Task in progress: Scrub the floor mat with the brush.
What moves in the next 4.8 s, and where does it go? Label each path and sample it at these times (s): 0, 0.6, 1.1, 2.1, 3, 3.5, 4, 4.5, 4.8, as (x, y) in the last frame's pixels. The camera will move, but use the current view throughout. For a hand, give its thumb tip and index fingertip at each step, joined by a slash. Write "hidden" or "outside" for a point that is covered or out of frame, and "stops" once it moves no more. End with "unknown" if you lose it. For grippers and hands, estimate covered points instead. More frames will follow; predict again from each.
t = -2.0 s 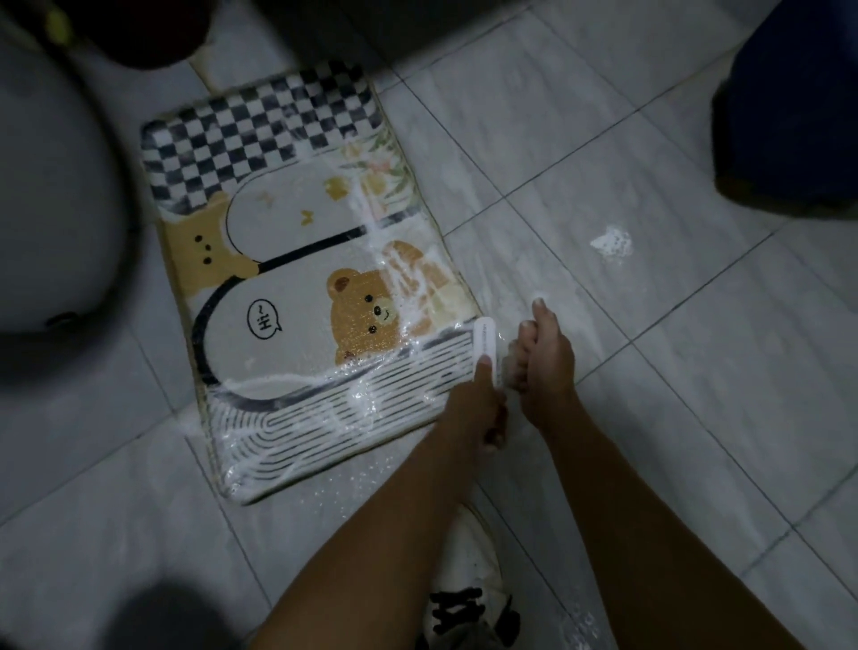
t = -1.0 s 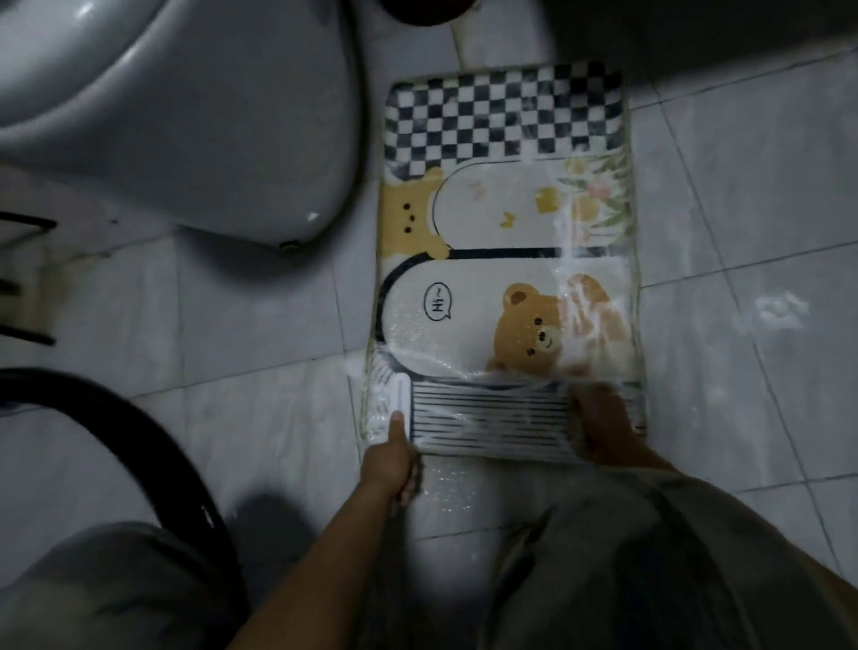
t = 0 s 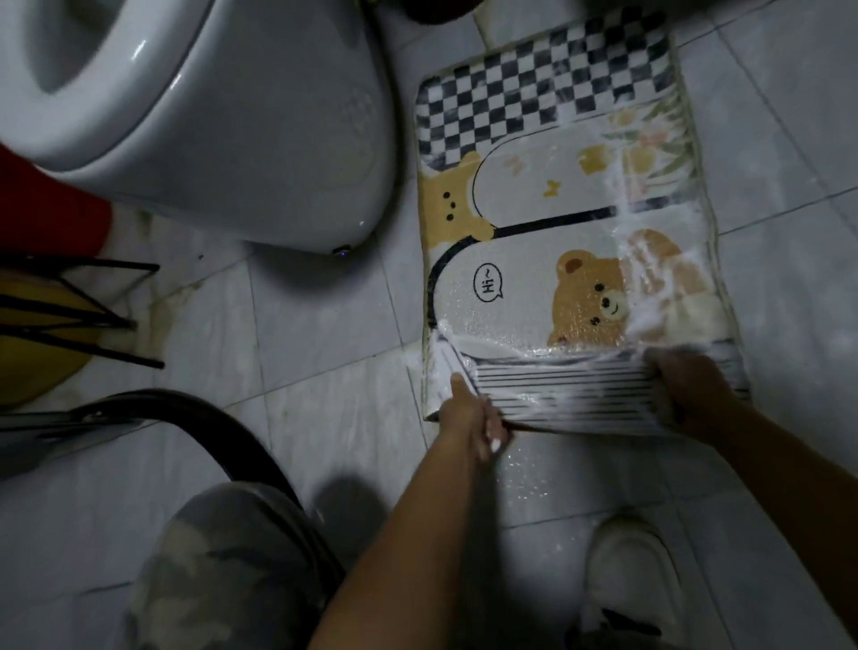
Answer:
white scrub brush: (456, 374) (449, 459) (446, 448) (473, 411) (494, 428) (499, 469) (510, 457) (521, 464) (534, 378)
left hand: (464, 374)/(489, 398) (452, 462)/(478, 502) (445, 452)/(466, 496) (474, 413)/(496, 456) (495, 432)/(520, 480) (498, 474)/(521, 526) (511, 458)/(531, 512) (520, 463)/(535, 519) (538, 383)/(555, 432)

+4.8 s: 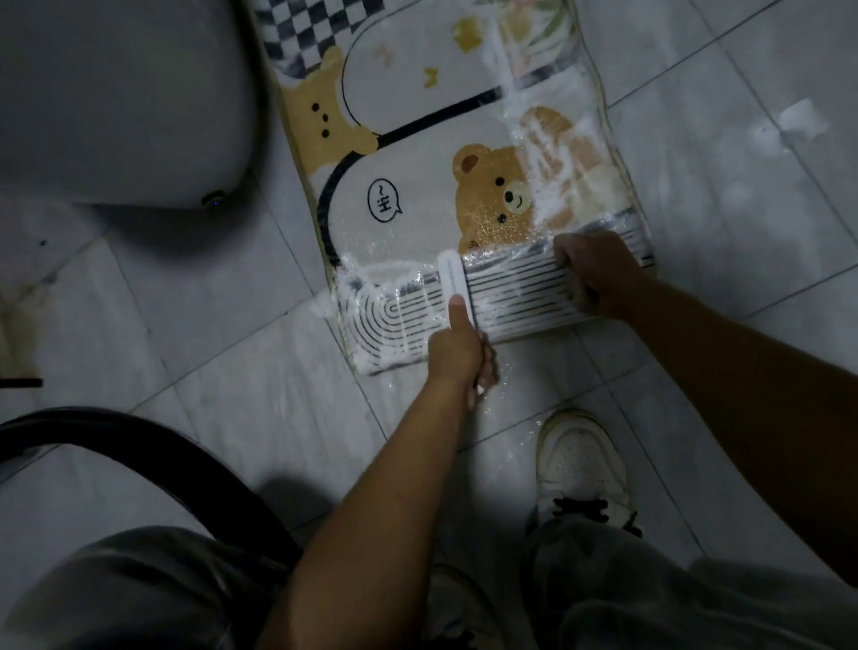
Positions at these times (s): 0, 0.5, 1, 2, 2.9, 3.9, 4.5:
white scrub brush: (456, 295) (495, 341) (502, 361) (564, 351) (632, 328) (615, 308) (591, 301)
left hand: (461, 299)/(487, 345) (498, 340)/(524, 396) (501, 360)/(522, 418) (560, 355)/(578, 413) (630, 331)/(645, 387) (614, 307)/(634, 365) (583, 298)/(602, 358)
right hand: (561, 261)/(566, 259) (560, 257)/(567, 256) (563, 256)/(574, 257) (615, 221)/(627, 222) (615, 138)/(614, 194) (619, 122)/(637, 172) (612, 144)/(611, 191)

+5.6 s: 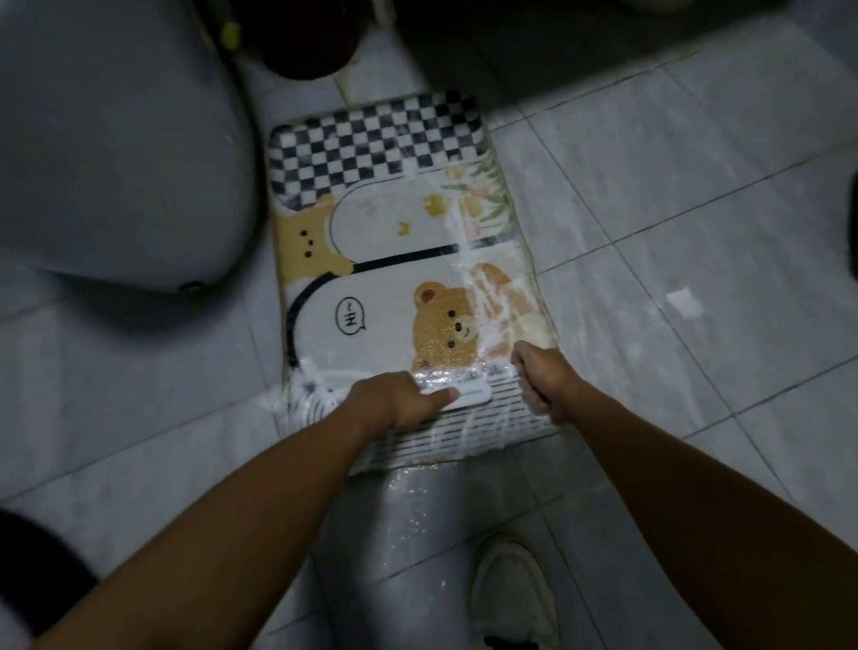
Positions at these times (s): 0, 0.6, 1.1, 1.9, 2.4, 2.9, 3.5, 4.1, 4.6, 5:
bear-patterned floor mat: (405, 271) (405, 271) (405, 271) (405, 271) (405, 271) (405, 271) (404, 271) (503, 257) (560, 271) (581, 256)
white scrub brush: (452, 397) (454, 392) (428, 400) (477, 405) (437, 420) (409, 438) (291, 429) (454, 326) (518, 301) (538, 268)
left hand: (463, 388)/(422, 398) (458, 390)/(410, 408) (436, 395)/(397, 411) (484, 405)/(437, 421) (452, 422)/(406, 448) (416, 438)/(367, 468) (297, 423)/(248, 460) (436, 338)/(427, 353) (502, 304)/(491, 307) (526, 274)/(508, 281)
right hand: (516, 359)/(523, 366) (509, 363)/(516, 370) (508, 362)/(515, 368) (508, 358)/(513, 366) (503, 355)/(511, 364) (480, 383)/(484, 392) (421, 450)/(425, 432) (649, 358)/(643, 361) (686, 375)/(691, 391) (673, 365)/(668, 384)

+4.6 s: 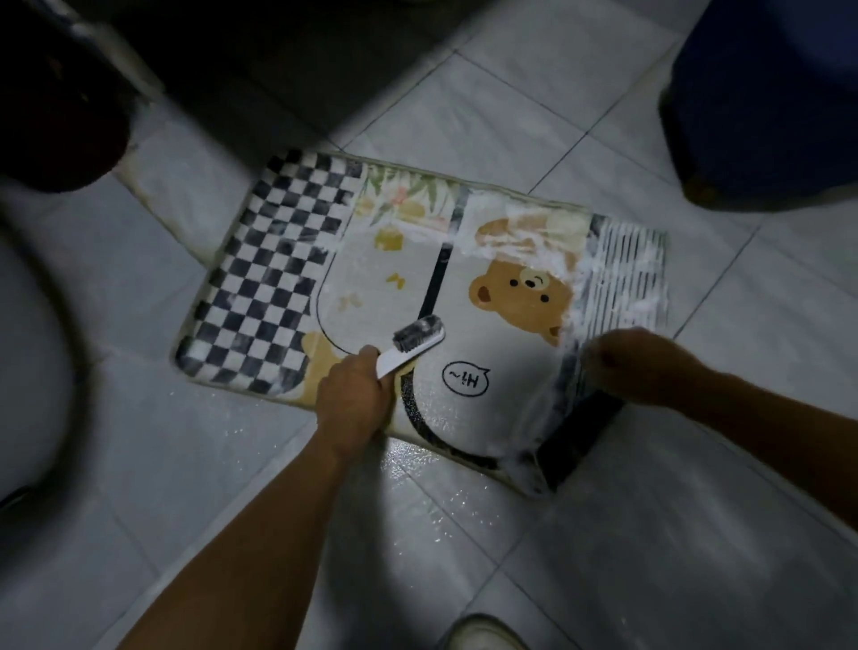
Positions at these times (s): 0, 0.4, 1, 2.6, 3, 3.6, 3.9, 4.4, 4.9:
bear-patterned floor mat: (437, 298) (452, 274) (454, 267) (448, 279) (462, 261) (467, 253) stops
white scrub brush: (405, 350) (412, 305) (397, 270) (399, 273) (405, 269) (420, 256) (473, 314) (500, 416) (454, 388)
left hand: (389, 361)/(379, 367) (402, 317)/(388, 332) (427, 298)/(409, 314) (425, 301)/(412, 322) (426, 302)/(407, 313) (435, 288)/(427, 306) (468, 333)/(468, 349) (498, 430)/(502, 470) (447, 390)/(443, 430)
right hand: (588, 364)/(599, 379) (575, 355)/(576, 380) (554, 350)/(562, 387) (559, 346)/(559, 377) (558, 346)/(560, 376) (601, 333)/(601, 344) (605, 365)/(603, 373) (630, 393)/(607, 393) (528, 370)/(555, 338)

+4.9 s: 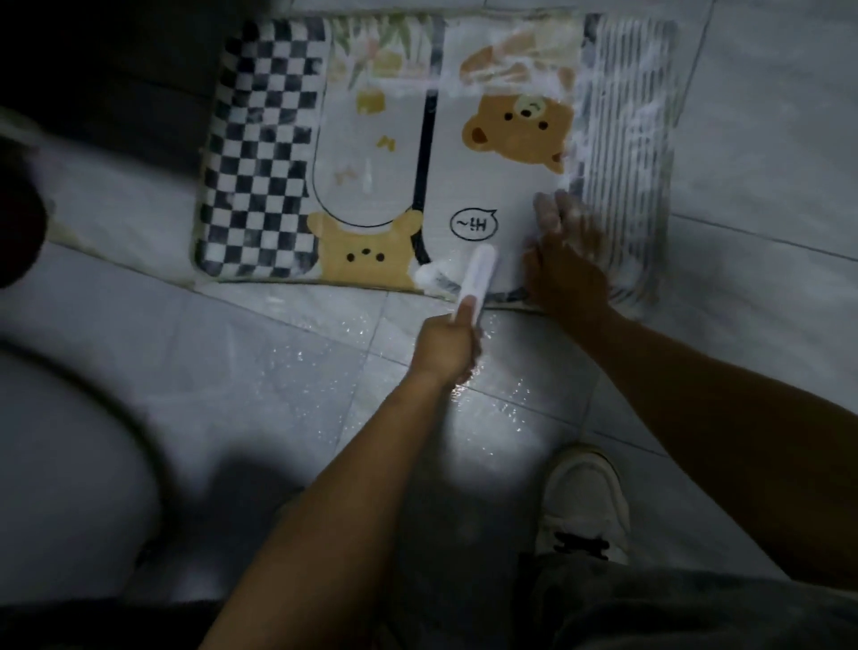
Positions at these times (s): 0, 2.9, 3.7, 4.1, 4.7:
white scrub brush: (473, 291) hidden (527, 275) (441, 273) (452, 271)

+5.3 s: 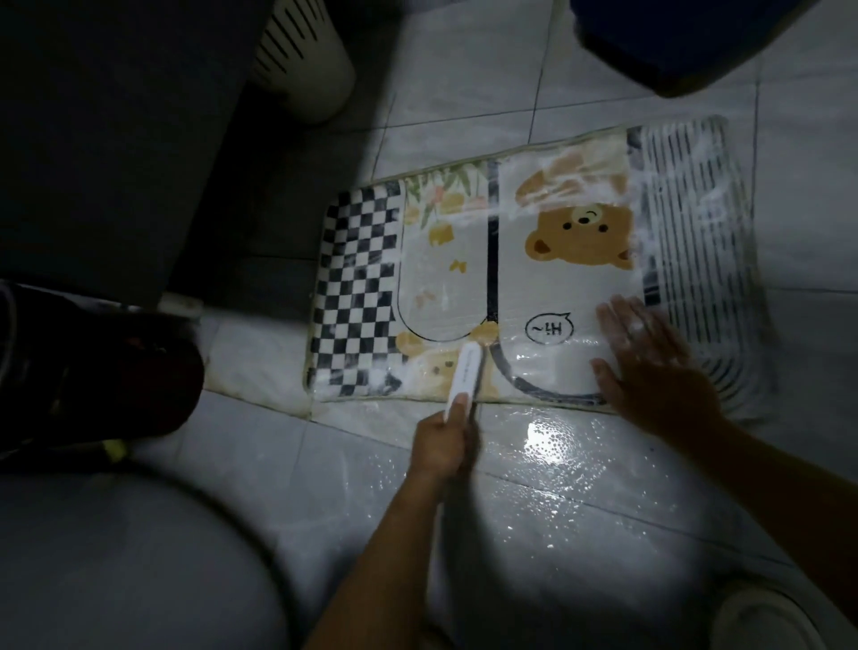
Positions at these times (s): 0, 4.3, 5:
white scrub brush: (464, 385) (317, 400) (335, 364)
left hand: (460, 395)/(470, 425) (313, 425)/(303, 424) (333, 391)/(321, 376)
right hand: (601, 355)/(614, 305) (580, 357)/(587, 306) (577, 351)/(587, 300)

